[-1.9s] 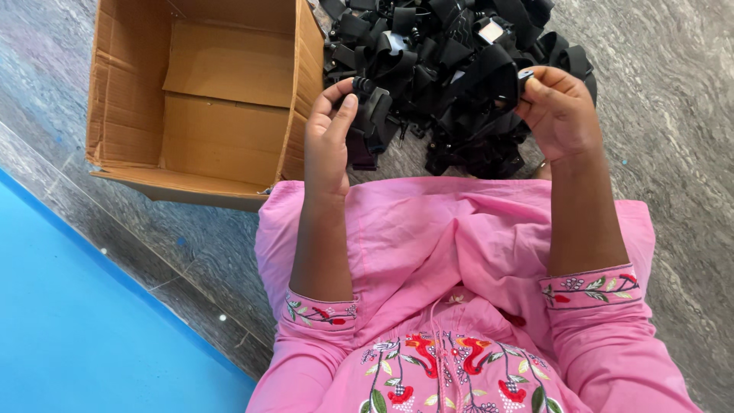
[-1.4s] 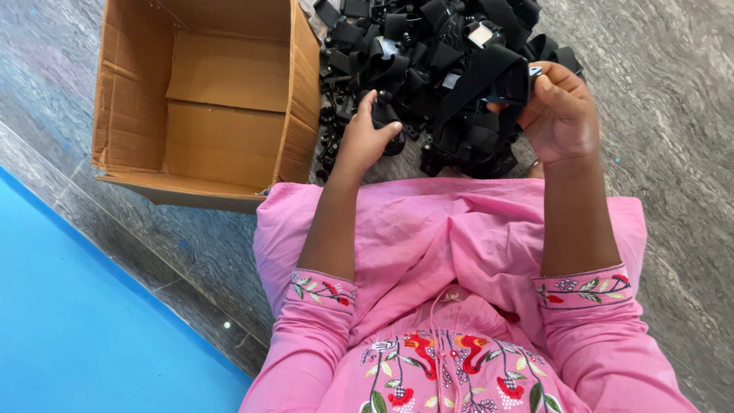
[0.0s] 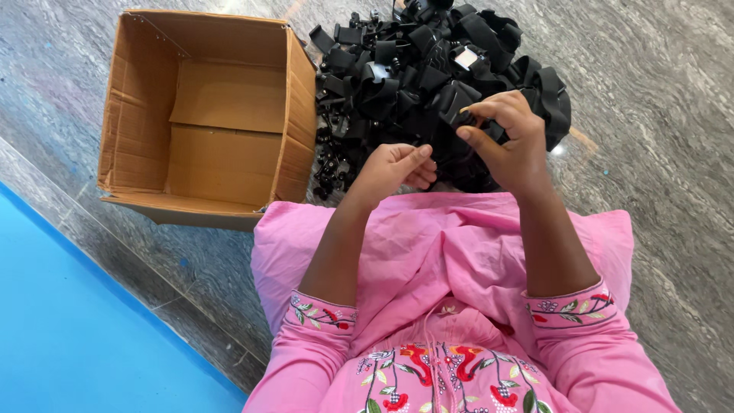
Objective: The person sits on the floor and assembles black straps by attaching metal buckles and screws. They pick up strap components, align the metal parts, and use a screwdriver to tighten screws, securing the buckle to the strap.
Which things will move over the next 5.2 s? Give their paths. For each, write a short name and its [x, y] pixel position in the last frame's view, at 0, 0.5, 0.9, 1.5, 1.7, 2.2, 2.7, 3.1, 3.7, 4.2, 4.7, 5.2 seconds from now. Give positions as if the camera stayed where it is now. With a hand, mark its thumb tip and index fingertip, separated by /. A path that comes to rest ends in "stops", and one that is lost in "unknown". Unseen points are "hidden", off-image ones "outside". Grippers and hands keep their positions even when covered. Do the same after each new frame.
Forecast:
black head strap with mount plate: [454, 106] [388, 114] [298, 95] [334, 104] [347, 106] [374, 112] [383, 113] [389, 117] [408, 118] [417, 118] [425, 118] [431, 127]
black head strap with bluish phone clamp: [487, 115] [459, 102] [449, 103] stops
small black mount adapter: hidden hidden hidden hidden [413, 151] [429, 117] [401, 139] [395, 147] [401, 146] [410, 143] [414, 143] [416, 147]
left hand: [426, 145]/[435, 159] [353, 113]/[368, 101] [269, 112]/[283, 92] [298, 105]/[327, 96] [315, 106]/[333, 96] [366, 123]/[363, 99] [381, 129]/[373, 104] [382, 131]/[376, 106] [386, 138]/[398, 118] [404, 145]/[409, 107] [406, 144]/[408, 122] [406, 148]/[410, 133]
right hand: [459, 133]/[469, 114] [465, 122]/[463, 116] [440, 137]/[441, 131] [418, 172]/[410, 162] [418, 169]/[417, 165] [438, 128]/[435, 105] [404, 156]/[410, 133] [388, 167]/[399, 143] [416, 145]/[438, 85] [420, 142]/[428, 105] [430, 136]/[431, 119] [448, 138]/[458, 137]

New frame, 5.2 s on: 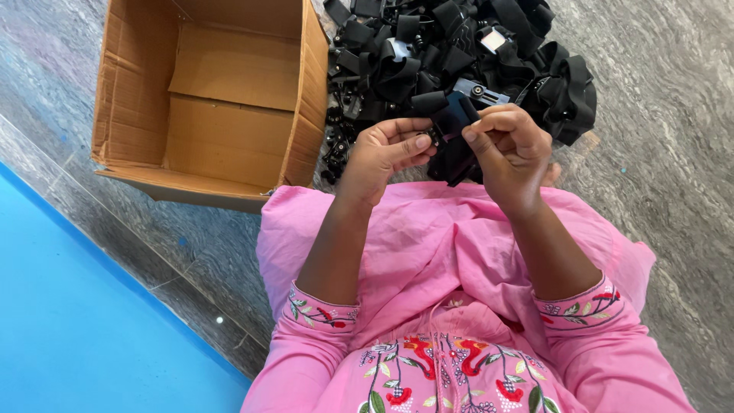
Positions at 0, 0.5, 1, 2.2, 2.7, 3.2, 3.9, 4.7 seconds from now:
black head strap with mount plate: [452, 117] [450, 132] [442, 148] [455, 147] [457, 149] [458, 141] [450, 144] [563, 122]
small black mount adapter: [434, 137] [429, 145] [427, 148] [456, 108] [443, 113] [424, 129] [430, 129] [397, 136]
left hand: [424, 137]/[428, 121] [418, 137]/[432, 131] [425, 136]/[431, 133] [408, 118]/[431, 117] [419, 128]/[429, 117] [413, 129]/[424, 113] [428, 137]/[432, 114] [400, 143]/[398, 129]
right hand: [469, 129]/[480, 129] [454, 155]/[467, 108] [426, 159]/[430, 128] [471, 115]/[470, 93] [461, 115]/[457, 98] [436, 144]/[445, 109] [442, 147]/[445, 115] [553, 131]/[568, 98]

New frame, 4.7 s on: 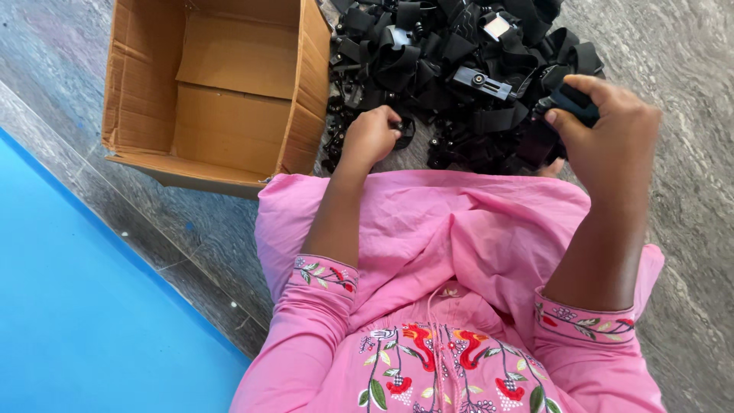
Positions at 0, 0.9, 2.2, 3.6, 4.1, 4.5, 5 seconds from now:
black head strap with mount plate: [564, 109] [520, 114] [490, 130] [489, 135] stops
black elastic strap with buckle: [401, 126] [396, 116] [447, 65] stops
small black mount adapter: hidden hidden hidden [457, 128] [444, 122] [451, 114] [467, 116]
left hand: [400, 131]/[399, 117] [395, 101]/[390, 94] [327, 107]/[330, 108] [454, 140]/[452, 123] [431, 117]/[450, 100] [444, 127]/[451, 100] [455, 132]/[471, 112]
right hand: [554, 119]/[570, 84] [507, 102]/[521, 83] [483, 113]/[495, 101] [486, 114]/[496, 101] [479, 108]/[494, 100] [482, 106]/[495, 96] [486, 112]/[492, 103]

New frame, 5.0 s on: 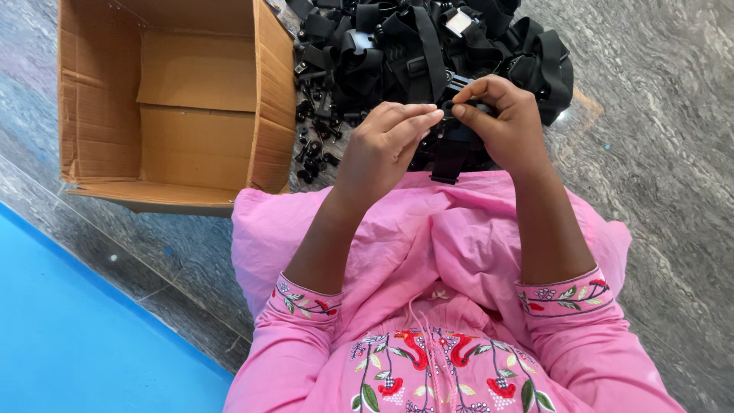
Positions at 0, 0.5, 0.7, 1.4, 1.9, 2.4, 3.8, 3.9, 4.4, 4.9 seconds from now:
black head strap with mount plate: [459, 132] [453, 145] [452, 153] [510, 106] [506, 107] [480, 131] [456, 161] [453, 162] [454, 167] [452, 175]
small black mount adapter: [436, 115] [438, 120] [435, 129] [535, 50] [521, 52] [476, 99] [455, 132] [454, 134] [456, 139] [464, 143]
black rectangular phone clamp: [365, 132] [365, 132] [365, 132] [365, 132] [377, 132] [404, 125] [422, 136] [419, 137] [420, 144] [426, 148]
left hand: [426, 131]/[439, 110] [425, 133]/[443, 111] [429, 137]/[446, 102] [347, 95]/[340, 83] [364, 135]/[364, 133] [408, 128]/[428, 118] [410, 115]/[411, 120] [423, 114]/[417, 120] [425, 123]/[420, 127] [432, 123]/[424, 131]
right hand: [456, 109]/[461, 100] [456, 110]/[445, 114] [442, 132]/[436, 124] [536, 61]/[532, 63] [527, 62]/[525, 61] [484, 109]/[479, 96] [464, 137]/[452, 126] [464, 139]/[452, 129] [468, 143]/[454, 132] [475, 150]/[452, 137]

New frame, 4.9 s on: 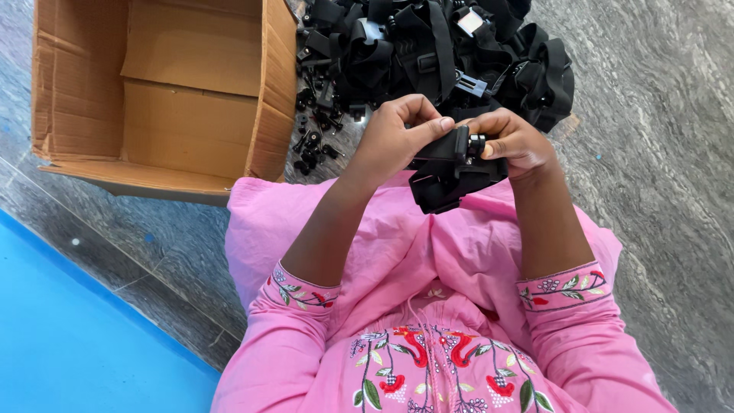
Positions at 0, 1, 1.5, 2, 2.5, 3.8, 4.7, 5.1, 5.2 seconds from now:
black head strap with mount plate: [461, 176] [463, 137] [459, 135] [466, 128] [459, 139] [469, 133] [456, 148] [460, 135] [461, 128]
small black mount adapter: [476, 145] [463, 103] [446, 111] [449, 103] [448, 115] [452, 103] [429, 127] [435, 122] [436, 120]
black rectangular phone clamp: [442, 147] [428, 99] [421, 81] [429, 82] [417, 105] [417, 120] [408, 151] [412, 128] [411, 120]
left hand: [449, 121]/[438, 129] [416, 83]/[435, 98] [406, 78]/[414, 73] [425, 97]/[423, 79] [435, 105]/[434, 87] [427, 125]/[440, 88] [428, 154]/[438, 126] [437, 148]/[432, 125] [443, 139]/[436, 121]
right hand: [486, 152]/[464, 137] [473, 110]/[462, 101] [454, 120]/[451, 108] [452, 114]/[454, 101] [456, 118]/[450, 112] [446, 125]/[468, 100] [437, 151]/[440, 123] [454, 140]/[448, 120] [465, 133]/[447, 117]

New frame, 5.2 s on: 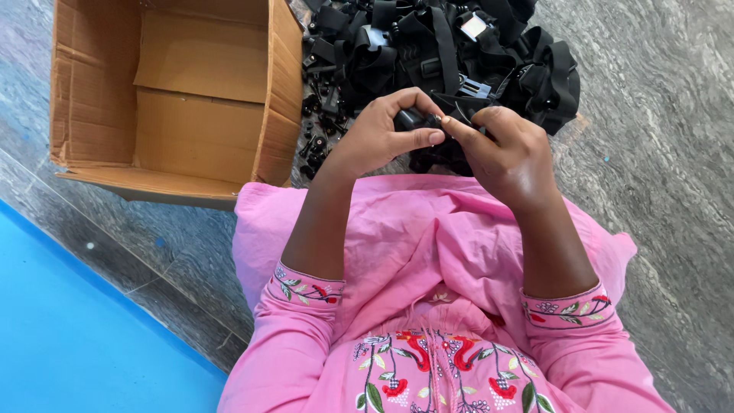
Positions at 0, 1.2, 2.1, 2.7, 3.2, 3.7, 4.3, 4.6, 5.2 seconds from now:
black head strap with mount plate: [461, 128] [477, 122] [474, 122] [468, 133] [470, 136] [470, 126] [471, 117] stops
small black mount adapter: [437, 120] [446, 114] [439, 95] [444, 115] [433, 124] hidden hidden hidden hidden
black rectangular phone clamp: [412, 120] [410, 113] [410, 109] [414, 119] [395, 109] [327, 98] hidden hidden hidden
left hand: [443, 139]/[437, 121] [447, 133]/[443, 109] [444, 109]/[437, 106] [448, 118]/[451, 103] [431, 127]/[425, 114] [357, 102]/[354, 69] [326, 108]/[328, 102] [329, 117]/[328, 110] [331, 115]/[331, 112]
right hand: [465, 133]/[447, 118] [460, 131]/[466, 114] [466, 116]/[477, 105] [466, 129]/[462, 119] [465, 134]/[466, 124] [475, 115]/[472, 111] [481, 100]/[477, 97] [481, 95]/[477, 94] [475, 99]/[471, 98]

